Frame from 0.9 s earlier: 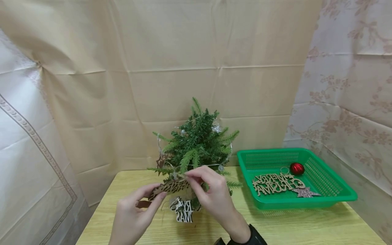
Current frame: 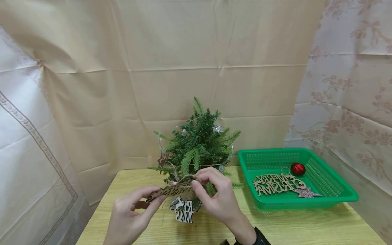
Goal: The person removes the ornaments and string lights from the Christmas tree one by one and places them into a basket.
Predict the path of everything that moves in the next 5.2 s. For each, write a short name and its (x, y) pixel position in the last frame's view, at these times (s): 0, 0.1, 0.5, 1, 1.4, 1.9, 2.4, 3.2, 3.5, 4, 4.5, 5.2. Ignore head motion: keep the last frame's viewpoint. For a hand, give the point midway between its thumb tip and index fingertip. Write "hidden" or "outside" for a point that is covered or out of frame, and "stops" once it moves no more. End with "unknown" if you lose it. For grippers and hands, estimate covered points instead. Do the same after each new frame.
brown wooden Merry Christmas ornament with bead: (172, 191) (172, 191) (174, 191) (178, 191) (181, 192) (204, 186) (264, 178) (276, 166) (279, 175) (273, 182) (275, 186) (280, 190)
left hand: (164, 195) (164, 196) (164, 196) (169, 196) (174, 197) (197, 188) (246, 190) (273, 207) (270, 204) (266, 202) stops
right hand: (195, 184) (195, 183) (199, 183) (201, 184) (203, 184) (227, 175) (277, 158) (278, 155) (280, 163) (276, 169) (281, 175) (280, 176)

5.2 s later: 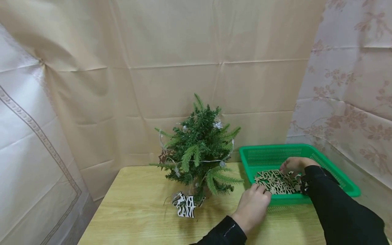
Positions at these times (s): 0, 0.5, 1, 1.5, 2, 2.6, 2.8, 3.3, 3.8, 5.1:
left hand: (266, 197) (266, 196) (267, 196) (276, 205) (223, 191) (186, 186) (183, 188) (183, 193) (184, 197) (182, 201)
right hand: (281, 172) (281, 171) (280, 170) (263, 153) (247, 161) (207, 181) (201, 182) (191, 186) stops

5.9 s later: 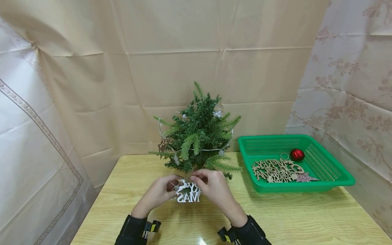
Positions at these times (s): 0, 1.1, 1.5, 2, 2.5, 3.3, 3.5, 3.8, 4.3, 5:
white Merry Christmas reindeer ornament: (187, 191) (187, 190) (186, 189) (184, 186) (179, 183) (177, 178) (178, 177) (181, 178) (186, 177) (191, 176)
left hand: (181, 187) (179, 186) (181, 188) (175, 186) (160, 183) (151, 180) (154, 181) (157, 182) (166, 181) (172, 184)
right hand: (191, 178) (192, 177) (192, 178) (191, 175) (193, 173) (194, 172) (195, 173) (196, 174) (200, 172) (205, 170)

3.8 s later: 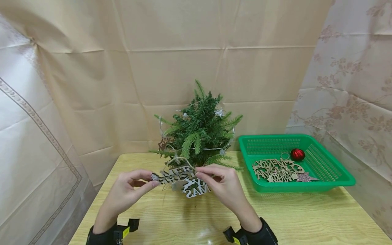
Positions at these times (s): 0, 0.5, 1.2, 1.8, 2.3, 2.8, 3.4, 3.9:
white Merry Christmas reindeer ornament: (184, 179) (190, 178) (195, 178) (198, 182) (222, 171) (265, 156) (283, 144) (279, 152)
left hand: (158, 181) (166, 181) (173, 183) (178, 184) (195, 181) (236, 195) (265, 198) (264, 191)
right hand: (197, 173) (201, 171) (206, 169) (208, 173) (234, 162) (272, 145) (291, 135) (281, 144)

